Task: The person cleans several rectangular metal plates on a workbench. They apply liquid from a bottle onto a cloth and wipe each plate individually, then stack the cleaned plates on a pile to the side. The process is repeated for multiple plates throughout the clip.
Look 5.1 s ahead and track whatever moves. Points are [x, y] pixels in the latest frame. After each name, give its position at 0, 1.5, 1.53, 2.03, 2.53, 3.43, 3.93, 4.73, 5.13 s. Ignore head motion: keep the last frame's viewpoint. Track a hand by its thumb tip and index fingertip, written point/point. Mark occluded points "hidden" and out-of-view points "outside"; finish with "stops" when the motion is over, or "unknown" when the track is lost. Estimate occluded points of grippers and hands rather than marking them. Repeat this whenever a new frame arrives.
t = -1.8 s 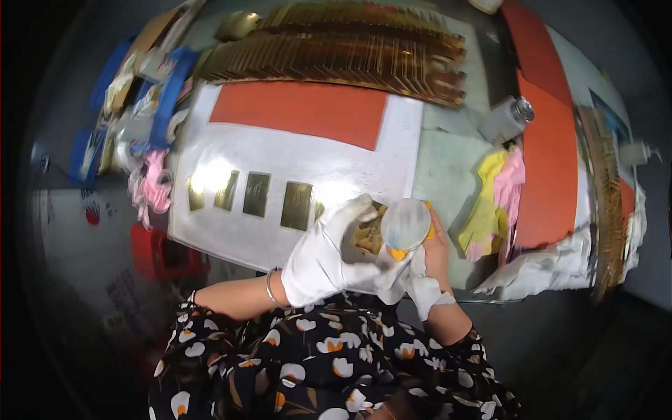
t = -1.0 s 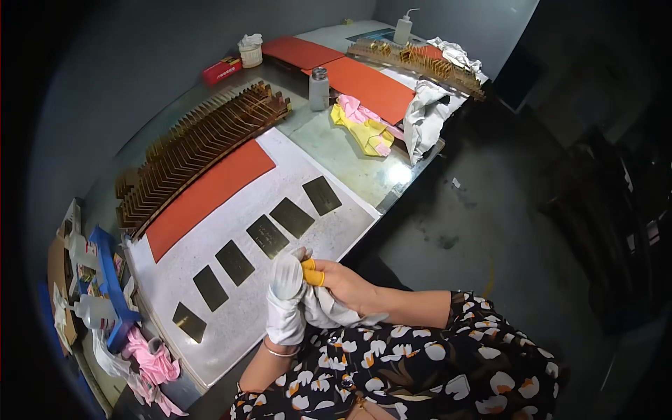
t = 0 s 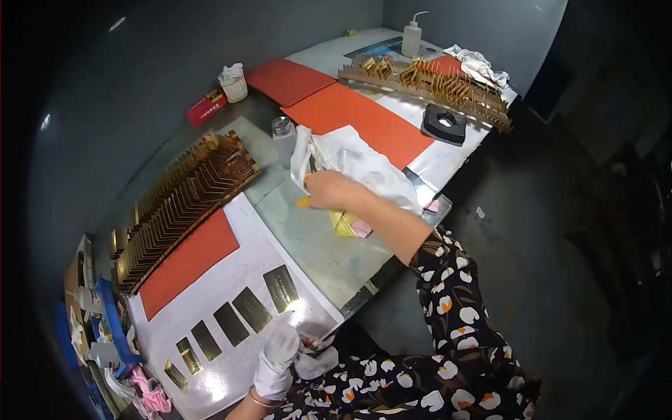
round white cloth wiping pad: [288, 344] [254, 362] [253, 360] [469, 216] [506, 132] [423, 207] [211, 372] [99, 318] [95, 326]
plastic squeeze bottle with red label: [104, 354] [104, 354] [104, 354] [104, 354] [104, 354] [104, 354] [104, 354] [109, 343] [110, 342]
left hand: [297, 340]/[304, 340] [272, 383]/[272, 366] [271, 379]/[273, 363] [300, 360]/[295, 355] [349, 300]/[345, 304] [350, 341]/[330, 301] [224, 387]/[189, 359] [118, 342]/[101, 347] [118, 341]/[107, 342]
right hand: [310, 201]/[316, 192] [257, 381]/[241, 367] [253, 379]/[239, 366] [490, 188]/[479, 183] [515, 121]/[510, 119] [425, 217]/[419, 221] [222, 379]/[215, 369] [90, 308]/[89, 311] [89, 319]/[85, 319]

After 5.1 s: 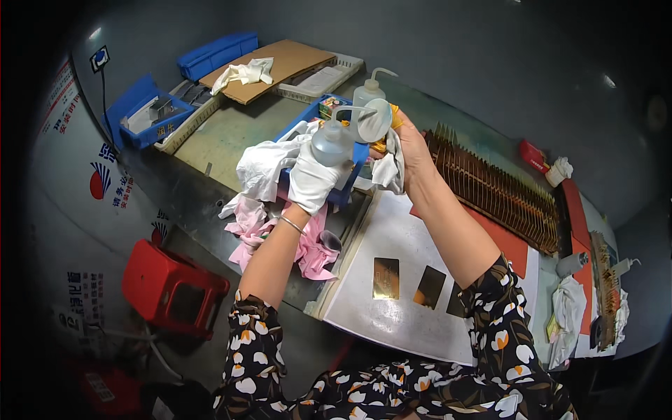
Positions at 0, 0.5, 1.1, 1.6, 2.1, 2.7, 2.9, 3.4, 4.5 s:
round white cloth wiping pad: [377, 126] [378, 122] [379, 138] [481, 326] [514, 373] hidden hidden hidden hidden
left hand: [351, 162]/[327, 137] [349, 162]/[325, 139] [339, 165]/[317, 138] [484, 331]/[496, 308] [519, 364]/[520, 356] [455, 266]/[446, 270] [422, 242]/[414, 248] [411, 259]/[407, 247] [445, 255]/[433, 251]
right hand: [384, 114]/[377, 104] [385, 114]/[379, 99] [391, 124]/[379, 126] [481, 309]/[471, 317] [518, 356]/[507, 346] [559, 331]/[562, 329] [561, 329]/[564, 329] stops

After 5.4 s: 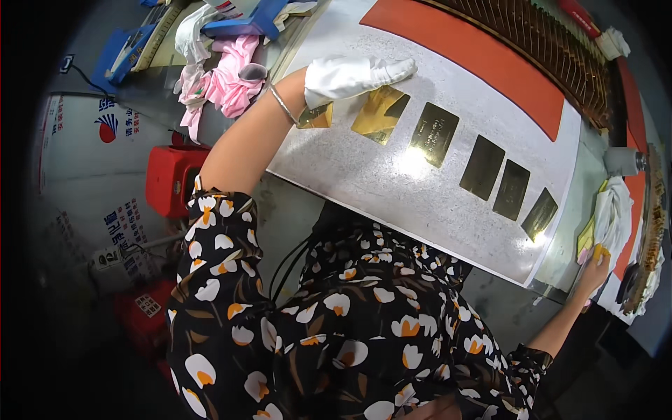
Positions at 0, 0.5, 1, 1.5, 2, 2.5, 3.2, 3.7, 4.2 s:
round white cloth wiping pad: hidden hidden hidden hidden hidden hidden [443, 146] [432, 141] [510, 201]
left hand: [405, 71]/[407, 76] [441, 92]/[453, 89] [478, 125]/[487, 106] [501, 131]/[487, 108] [495, 108]/[482, 101] [493, 112]/[481, 101] [395, 191]/[410, 153] [400, 211]/[411, 164] [394, 200]/[406, 162]
right hand: [599, 248]/[602, 249] [599, 248]/[602, 249] [598, 245]/[601, 246] [597, 245]/[600, 246] [596, 246]/[600, 246] [598, 247]/[601, 247] [446, 147]/[452, 139] [432, 134]/[439, 130] [503, 202]/[511, 196]

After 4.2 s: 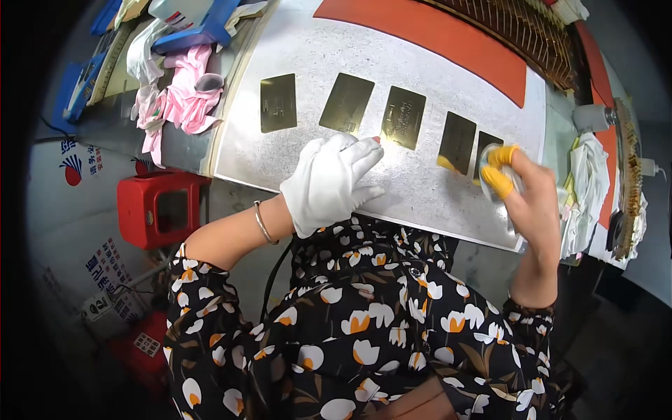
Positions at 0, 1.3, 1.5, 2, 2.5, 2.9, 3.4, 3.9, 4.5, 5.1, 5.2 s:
round white cloth wiping pad: [490, 173] [491, 243] [492, 244] [487, 241] [487, 240] [541, 223] [523, 161] [592, 231] [576, 258] [536, 182] [532, 189]
large white rag: [586, 189] [586, 189] [586, 189] [586, 189] [586, 189] [586, 189] [586, 189] [595, 179] [590, 187] [585, 191] [585, 191]
left hand: [372, 190]/[379, 150] [500, 126]/[498, 117] [514, 137]/[508, 124] [534, 156]/[526, 138] [560, 179]/[555, 161] [500, 192]/[521, 131] [495, 191]/[512, 135] [579, 197]/[591, 190] [583, 194]/[589, 180] [498, 194]/[524, 146] [503, 195]/[530, 151]
right hand: [484, 176]/[491, 168] [480, 241]/[480, 233] [480, 241]/[480, 231] [476, 242]/[477, 232] [477, 243]/[478, 235] [538, 213]/[540, 210] [527, 160]/[531, 159] [597, 219]/[600, 223] [572, 253]/[573, 253] [538, 175]/[545, 171] [535, 185]/[539, 177]

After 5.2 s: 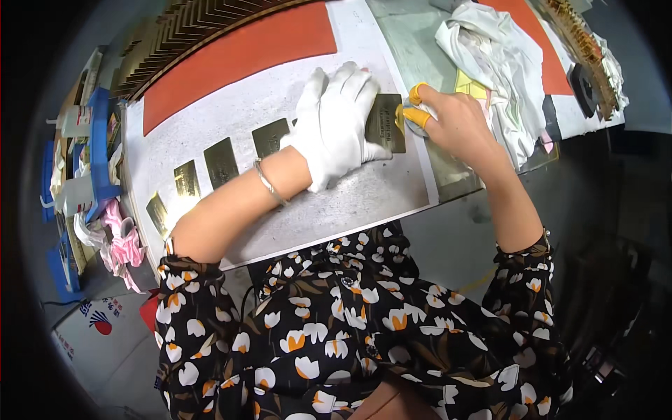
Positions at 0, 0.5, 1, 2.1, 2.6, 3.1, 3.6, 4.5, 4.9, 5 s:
round white cloth wiping pad: [417, 118] [405, 129] [404, 132] [405, 111] [408, 102] [379, 97] [383, 122] [377, 171] [314, 105] [315, 109]
left hand: [380, 150]/[373, 85] [383, 149]/[379, 86] [384, 150]/[376, 88] [384, 154]/[377, 89] [366, 149]/[347, 79] [366, 144]/[350, 80] [368, 146]/[362, 83] [326, 173]/[288, 110] [320, 161]/[283, 101] [321, 161]/[284, 101]
right hand: [416, 111]/[418, 98] [417, 125]/[408, 116] [413, 122]/[407, 115] [412, 108]/[407, 100] [404, 89]/[412, 83] [380, 92]/[388, 84] [373, 120]/[394, 116] [368, 165]/[387, 154] [312, 106]/[325, 97] [316, 109]/[328, 100]

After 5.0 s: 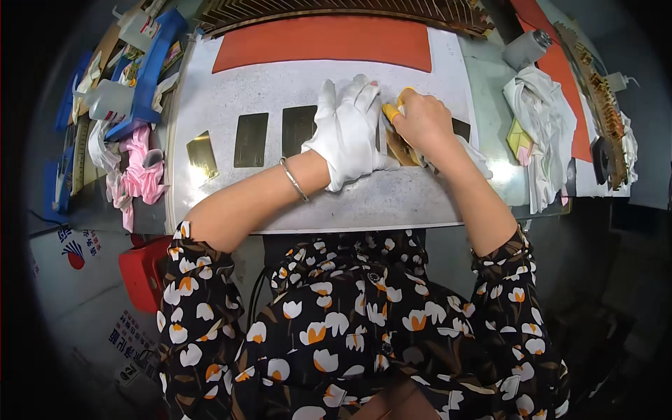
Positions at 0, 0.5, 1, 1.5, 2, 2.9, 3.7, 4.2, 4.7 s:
round white cloth wiping pad: [395, 113] [402, 148] [404, 184] [360, 109] [361, 145] [308, 99] [311, 147] [290, 136] [265, 115]
left hand: [391, 159]/[377, 95] [392, 165]/[386, 100] [359, 166]/[358, 93] [347, 159]/[338, 96] [354, 165]/[351, 97] [296, 157]/[281, 98] [300, 164]/[296, 95] [244, 164]/[235, 102] [256, 157]/[243, 103]
right hand: [398, 114]/[408, 110] [400, 150]/[414, 147] [394, 175]/[413, 169] [358, 112]/[370, 107] [358, 146]/[376, 145] [306, 100]/[319, 92] [301, 149]/[323, 145] [280, 138]/[300, 129] [263, 114]/[277, 107]

